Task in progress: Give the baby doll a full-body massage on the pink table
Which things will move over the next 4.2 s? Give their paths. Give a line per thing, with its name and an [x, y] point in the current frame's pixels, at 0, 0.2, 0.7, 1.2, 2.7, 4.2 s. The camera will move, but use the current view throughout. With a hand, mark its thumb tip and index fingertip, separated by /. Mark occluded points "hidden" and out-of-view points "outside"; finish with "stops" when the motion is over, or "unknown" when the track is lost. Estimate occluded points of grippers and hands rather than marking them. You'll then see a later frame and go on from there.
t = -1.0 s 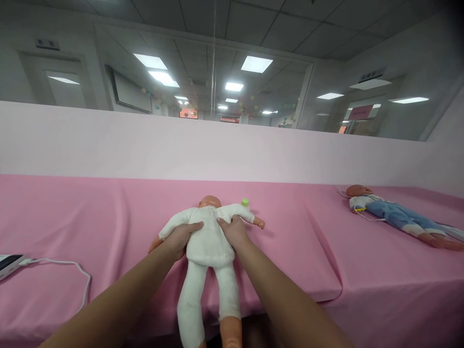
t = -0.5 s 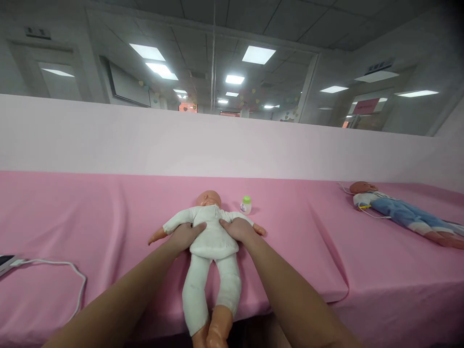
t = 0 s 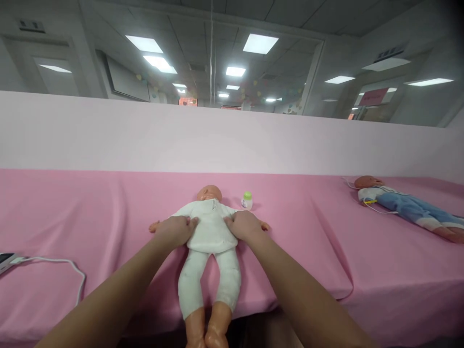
left hand: [197, 216]/[187, 229] [198, 223]/[194, 230] [205, 238]/[200, 241] [207, 228]/[207, 236] [208, 232]/[215, 210] [201, 208]/[202, 218]
right hand: [227, 217]/[233, 226] [228, 224]/[229, 229] [215, 241]/[216, 240] [218, 228]/[217, 232] [217, 221]/[213, 208] [219, 217]/[224, 205]

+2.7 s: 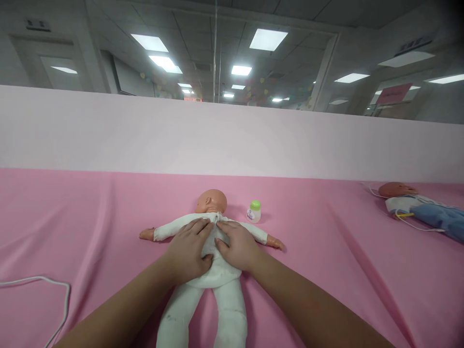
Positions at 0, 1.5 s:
left hand: [205, 255]/[215, 225] [197, 224]/[199, 234]
right hand: [218, 240]/[213, 222] [220, 235]/[226, 218]

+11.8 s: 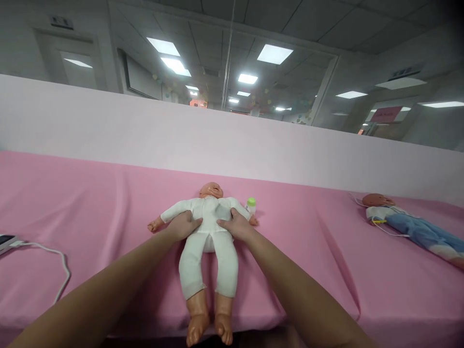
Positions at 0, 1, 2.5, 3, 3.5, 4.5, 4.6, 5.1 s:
right hand: [218, 222]/[225, 213] [231, 216]/[234, 226] [227, 186]/[226, 189] [217, 186]/[217, 185] [213, 187]/[217, 186] [219, 188]/[220, 187] [221, 188]/[220, 186] [215, 190]/[219, 187]

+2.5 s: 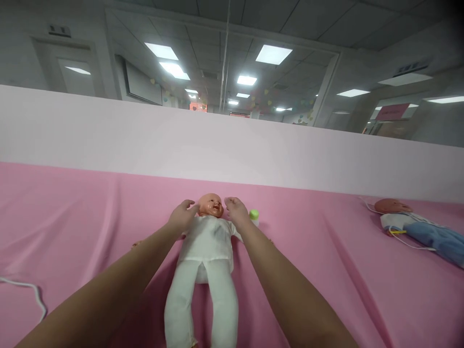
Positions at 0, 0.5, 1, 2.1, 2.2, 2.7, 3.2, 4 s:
left hand: [198, 205]/[196, 204] [209, 196]/[206, 197] [210, 198]/[205, 199] [207, 199]/[207, 198] [206, 200]/[206, 198] [210, 201]/[206, 199] [205, 201]/[205, 198] [204, 201]/[204, 198]
right hand: [226, 198]/[225, 201] [216, 198]/[216, 196] [212, 199]/[216, 197] [218, 199]/[219, 197] [220, 200]/[220, 197] [213, 202]/[218, 198] [219, 203]/[219, 197] [218, 202]/[219, 197]

